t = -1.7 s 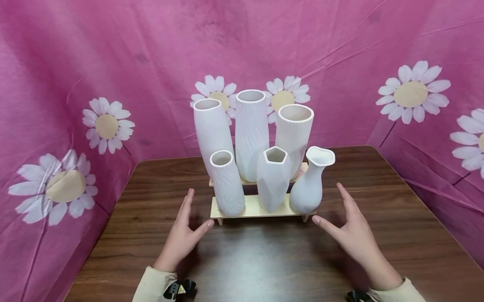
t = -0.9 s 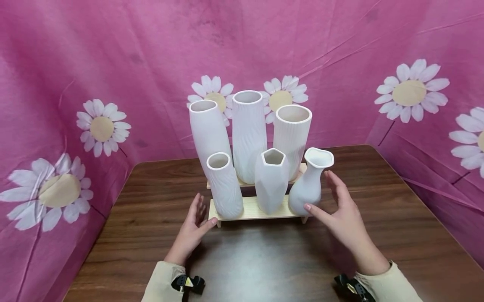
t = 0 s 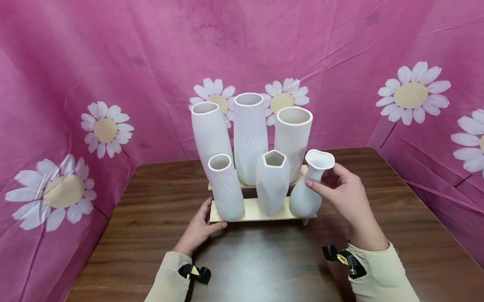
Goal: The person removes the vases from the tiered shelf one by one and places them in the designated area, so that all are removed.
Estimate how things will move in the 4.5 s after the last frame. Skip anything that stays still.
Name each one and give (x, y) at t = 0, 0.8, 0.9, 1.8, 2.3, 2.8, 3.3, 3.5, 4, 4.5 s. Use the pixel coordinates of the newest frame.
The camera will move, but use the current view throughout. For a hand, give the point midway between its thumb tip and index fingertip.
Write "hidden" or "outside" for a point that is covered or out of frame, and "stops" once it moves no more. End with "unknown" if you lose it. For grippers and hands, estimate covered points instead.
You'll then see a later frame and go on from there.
white bulb vase with flared neck: (310, 186) (313, 185) (317, 183) (342, 170) (345, 163) (349, 154) (356, 151) (359, 152) stops
right hand: (319, 175) (324, 173) (329, 172) (354, 160) (358, 153) (362, 143) (371, 140) (373, 140) (376, 141) (376, 143)

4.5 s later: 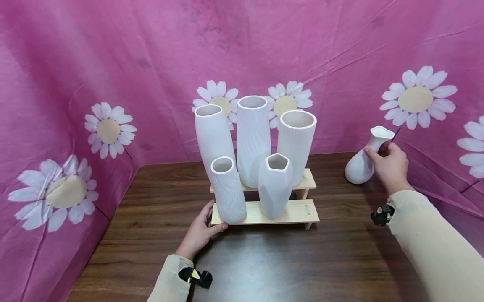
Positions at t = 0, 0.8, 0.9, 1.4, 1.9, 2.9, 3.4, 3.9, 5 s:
right hand: (380, 147) (389, 154) (390, 155) (383, 163) (364, 170) (331, 184) (310, 187) (293, 189) (286, 185)

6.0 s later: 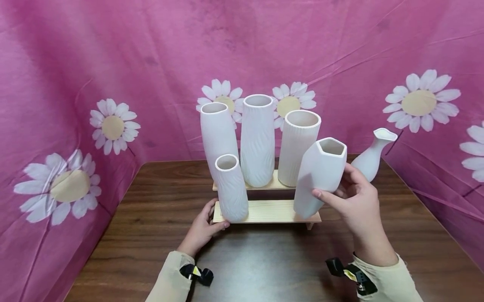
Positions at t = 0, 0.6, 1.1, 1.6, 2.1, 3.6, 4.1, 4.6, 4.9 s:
white faceted vase with pentagonal mouth: (319, 178) (347, 170) (355, 166) (366, 166) (371, 168) (384, 175) (388, 173) stops
right hand: (330, 177) (358, 172) (364, 166) (374, 167) (382, 168) (394, 173) (398, 171) stops

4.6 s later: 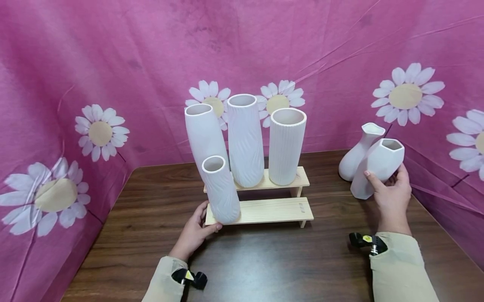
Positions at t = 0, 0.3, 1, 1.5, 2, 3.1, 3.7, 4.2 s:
right hand: (390, 164) (389, 165) (398, 163) (410, 156) (406, 151) (332, 166) (295, 179) (270, 195)

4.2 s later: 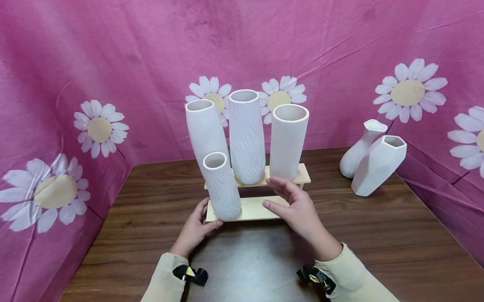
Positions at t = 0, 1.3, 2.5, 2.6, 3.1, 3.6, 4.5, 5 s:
short white vase with wavy texture: (222, 186) (223, 186) (240, 195) (245, 196) (278, 191) (309, 193) (374, 192) (393, 191)
right hand: (272, 192) (231, 205) (245, 213) (250, 213) (278, 211) (308, 212) (370, 209) (388, 207)

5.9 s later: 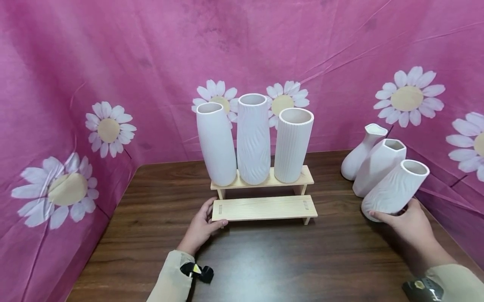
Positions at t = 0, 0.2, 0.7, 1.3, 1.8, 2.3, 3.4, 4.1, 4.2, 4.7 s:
right hand: (390, 207) (391, 207) (394, 207) (393, 206) (405, 214) (390, 220) (326, 193) (308, 174) (306, 172) (298, 165)

